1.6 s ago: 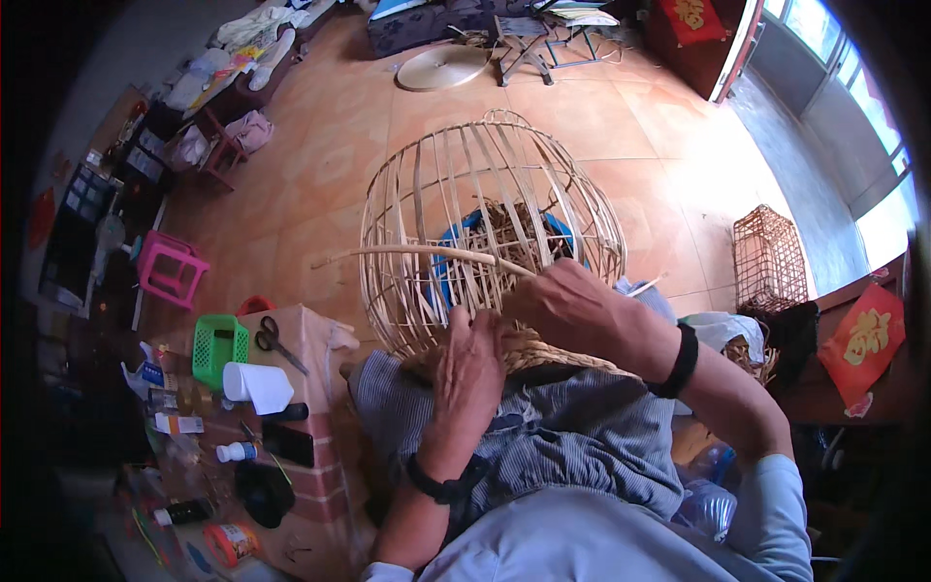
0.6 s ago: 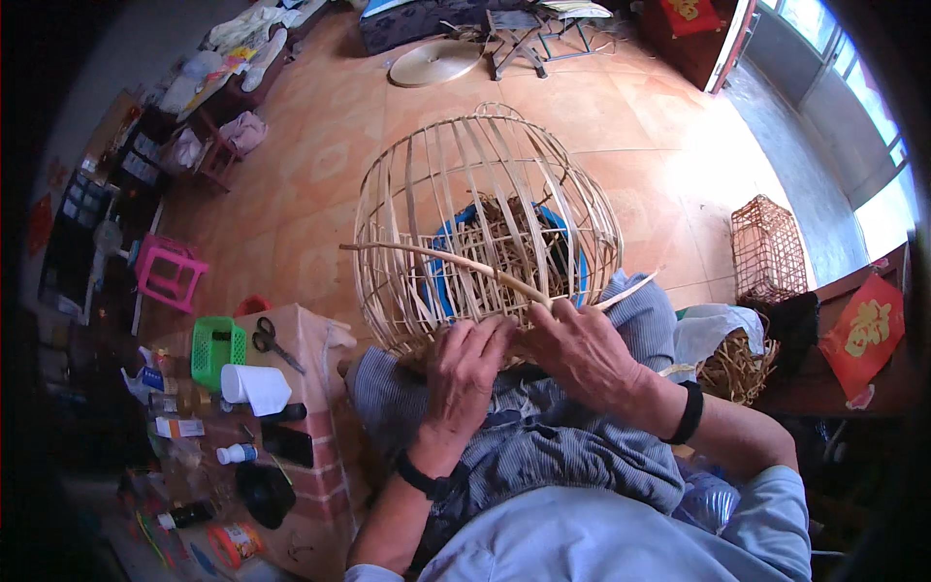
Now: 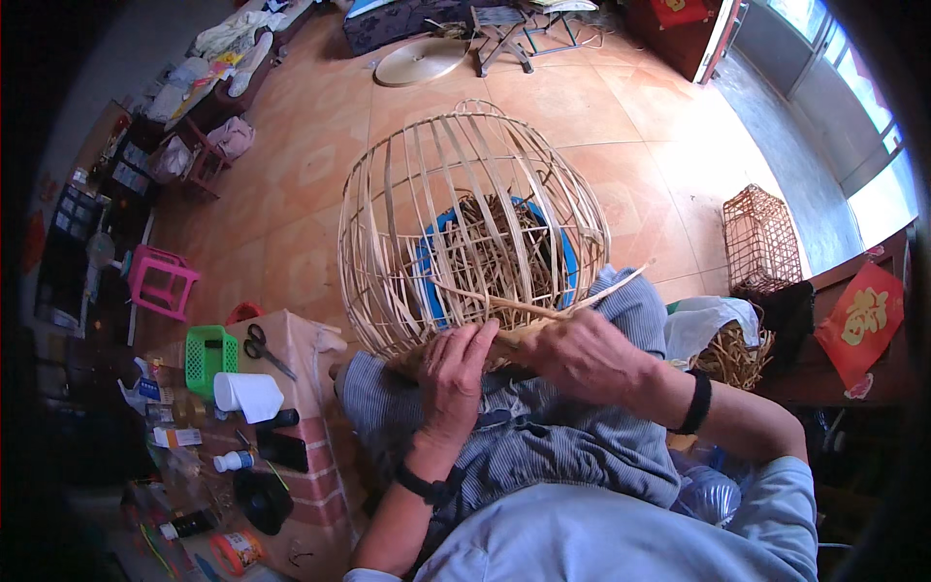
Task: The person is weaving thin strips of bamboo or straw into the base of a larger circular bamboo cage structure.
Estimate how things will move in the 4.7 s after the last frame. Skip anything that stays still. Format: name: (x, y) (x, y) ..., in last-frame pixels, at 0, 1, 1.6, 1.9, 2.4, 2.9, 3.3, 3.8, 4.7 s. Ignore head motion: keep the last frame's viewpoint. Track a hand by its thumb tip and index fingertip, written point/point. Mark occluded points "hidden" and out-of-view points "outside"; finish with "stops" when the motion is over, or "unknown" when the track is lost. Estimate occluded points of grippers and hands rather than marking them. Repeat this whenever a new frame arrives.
round bamboo cage frame: (473, 239) (481, 243) (493, 239) (494, 238) (494, 237) (495, 239) (490, 241) (494, 240) (474, 242)
bunch of straw weaving strands: (538, 320) (554, 310) (571, 347) (574, 346) (573, 347) (573, 346) (569, 349) (574, 348) (545, 344)
long single straw strip: hidden hidden hidden hidden hidden hidden hidden (752, 304) (592, 405)
left hand: (479, 353)/(490, 320) (462, 337)/(476, 323) (460, 338)/(468, 322) (455, 341)/(462, 319) (452, 339)/(454, 326) (454, 337)/(456, 323) (451, 338)/(453, 325) (456, 337)/(458, 323) (462, 341)/(466, 324)
right hand: (541, 360)/(543, 348) (531, 354)/(526, 330) (708, 357)/(702, 359) (700, 336)/(693, 344) (727, 352)/(719, 359) (704, 330)/(709, 323) (711, 335)/(714, 332) (773, 308)/(773, 297) (632, 412)/(622, 403)

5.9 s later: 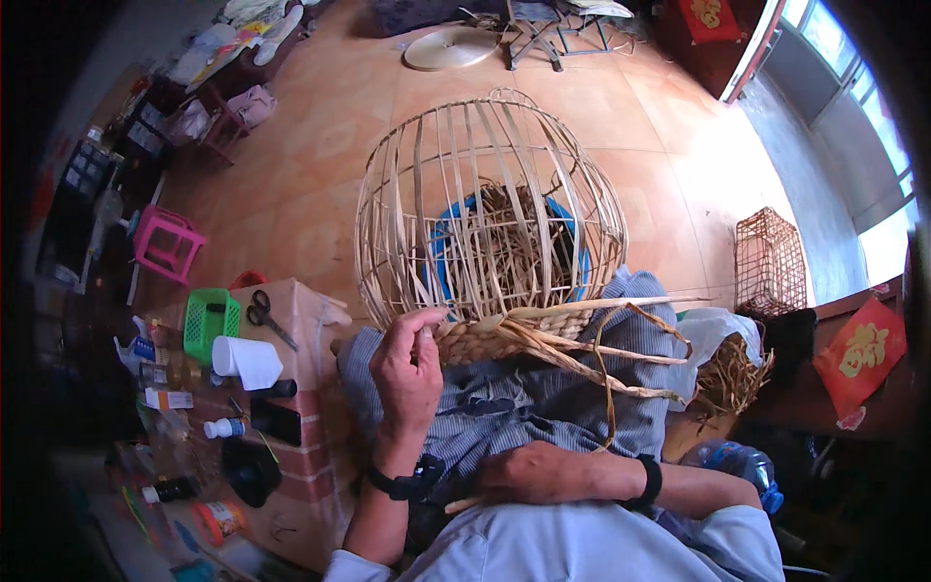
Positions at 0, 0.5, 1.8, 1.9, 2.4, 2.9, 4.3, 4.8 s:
bunch of straw weaving strands: (553, 335) (554, 340) (563, 333) (560, 333) (551, 339) (545, 338) (557, 332) (571, 341)
long single straw strip: (608, 407) (583, 311) (600, 320) (605, 319) (625, 330) (631, 338) (621, 328) hidden
left hand: (426, 329)/(434, 313) (496, 327)/(492, 302) (488, 316)/(485, 304) (486, 322)/(485, 313) (496, 330)/(496, 322) (490, 324)/(488, 316) (493, 323)/(502, 309) (498, 342)/(506, 313)
right hand: (492, 496)/(486, 487) (567, 314)/(564, 300) (519, 323)/(518, 301) (527, 330)/(537, 309) (562, 338)/(565, 320) (558, 348)/(564, 334) (546, 381)/(560, 373) (627, 387)/(600, 390)

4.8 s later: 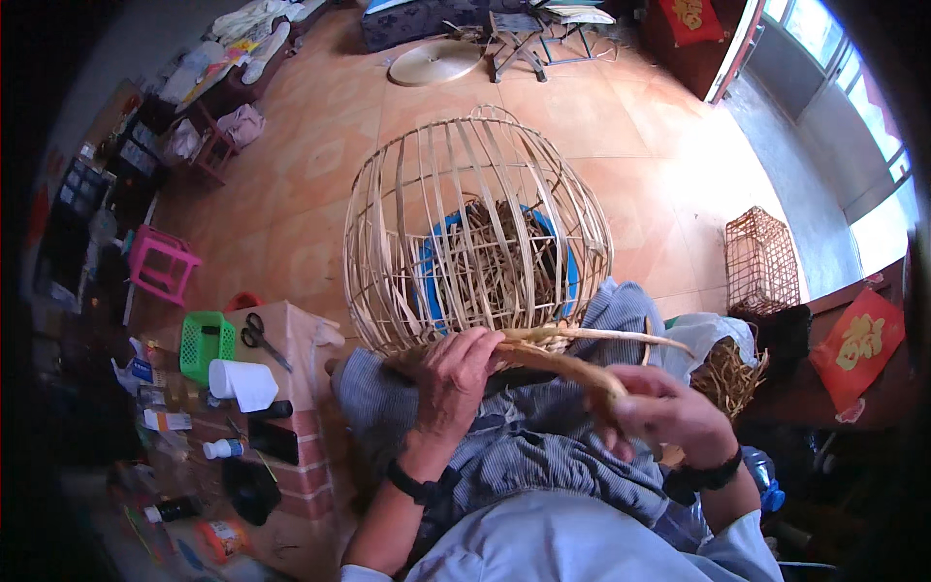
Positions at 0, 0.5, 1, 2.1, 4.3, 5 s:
bunch of straw weaving strands: (560, 356) (583, 332) (545, 292) (510, 268) (536, 325) (543, 349)
left hand: (490, 358)/(496, 330) (492, 346)/(491, 331) (497, 346)/(490, 331) (510, 337)/(497, 330) (506, 344)/(494, 325) (498, 347)/(497, 323)
right hand: (615, 401)/(589, 405) (620, 401)/(615, 409) (534, 290)/(530, 292) (505, 285)/(504, 267) (546, 349)/(550, 334) (563, 371)/(564, 394)

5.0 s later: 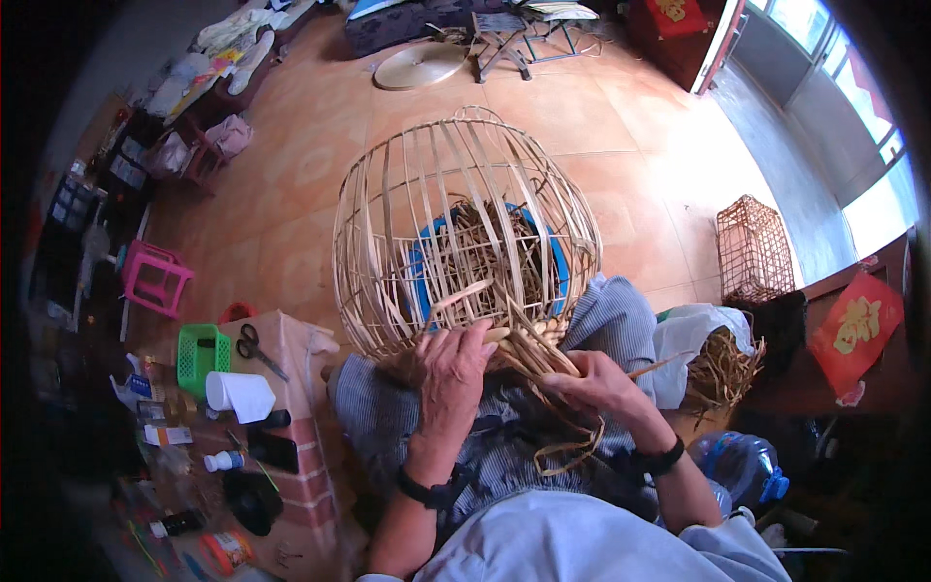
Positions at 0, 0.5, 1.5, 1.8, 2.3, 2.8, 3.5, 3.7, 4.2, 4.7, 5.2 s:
bunch of straw weaving strands: (535, 349) (557, 352) (561, 351) (561, 343) (568, 365) (587, 368) (597, 353) (600, 353) (580, 365) (569, 370) (569, 370)
white toilet paper roll: (240, 394) (240, 394) (240, 394) (240, 394) (240, 394) (240, 394) (240, 394) (240, 394) (251, 388) (276, 381) (400, 453)
left hand: (490, 349)/(487, 325) (504, 341)/(489, 329) (491, 335)/(493, 325) (480, 350)/(485, 324) (482, 348)/(502, 325) (489, 344)/(500, 325) (498, 342)/(503, 327) (423, 343)/(428, 328) (245, 403)/(216, 366) (273, 395)/(232, 359) (399, 442)/(368, 397)
right hand: (556, 370)/(558, 393) (686, 329)/(671, 329) (514, 353)/(512, 325) (514, 340)/(517, 318) (507, 347)/(530, 333) (512, 355)/(537, 339) (528, 364)/(531, 344) (538, 361)/(541, 341) (495, 395)/(487, 389) (402, 446)/(375, 395) (441, 447)/(436, 433)

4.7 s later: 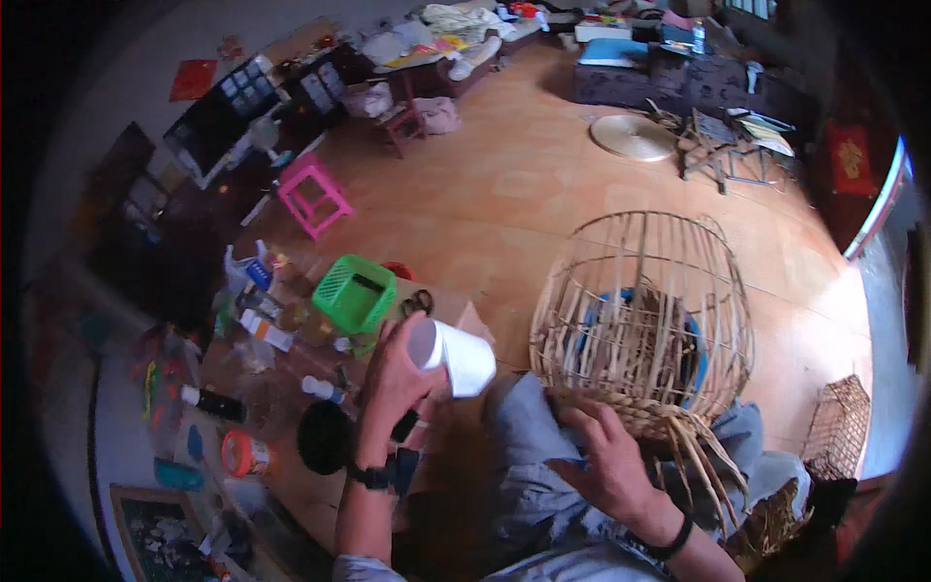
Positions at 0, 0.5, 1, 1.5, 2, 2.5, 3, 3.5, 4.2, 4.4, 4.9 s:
white toilet paper roll: (452, 356) (538, 470) (570, 506) (505, 432) (386, 329) (382, 337) stops
piece of white tissue: hidden hidden (637, 481) (646, 487) (654, 530) hidden hidden hidden (567, 505) (570, 468) (378, 475)
left hand: (444, 367)/(421, 315) (556, 461)/(537, 412) (575, 471)/(581, 466) (518, 427)/(488, 385) (396, 325)/(367, 298) (374, 324)/(347, 307) (522, 405)/(523, 383) (560, 437)/(566, 421) (565, 483)/(583, 459) (573, 486)/(574, 455) (384, 489)/(383, 481)
right hand: (557, 465)/(568, 413) (576, 479)/(579, 466) (625, 464)/(608, 480) (641, 473)/(635, 479) outside/(595, 574) outside outside outside (577, 514)/(579, 495) (582, 486)/(584, 463) (586, 514)/(580, 499)

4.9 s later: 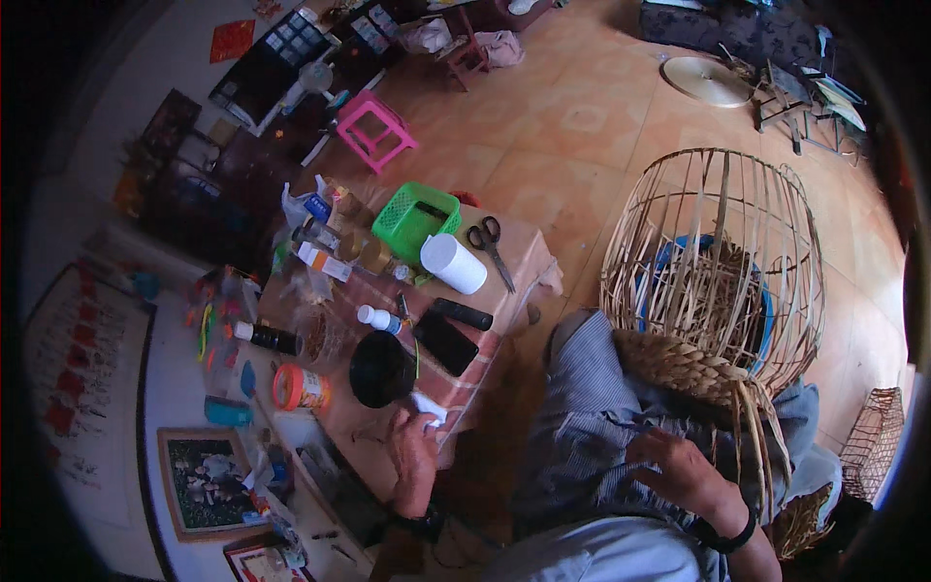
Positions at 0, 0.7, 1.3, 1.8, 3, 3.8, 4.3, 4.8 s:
bunch of straw weaving strands: (759, 432) (759, 432) (759, 432) (759, 432) (752, 426) (803, 408) (752, 414) (765, 420)
piece of white tissue: (429, 410) (395, 421) stops
left hand: (435, 425)/(434, 418) (375, 436)/(351, 424) (371, 398)/(366, 391) (386, 394)/(377, 381) (712, 392)/(744, 370) (724, 385)/(744, 362) (703, 401)/(725, 372) (721, 380)/(748, 353)
right hand: (636, 476)/(633, 459) (641, 486)/(639, 475) (637, 485)/(634, 468) (666, 477)/(667, 467) (717, 462)/(722, 468) (751, 384)/(759, 374) (744, 378)/(751, 355) (755, 396)/(765, 368)

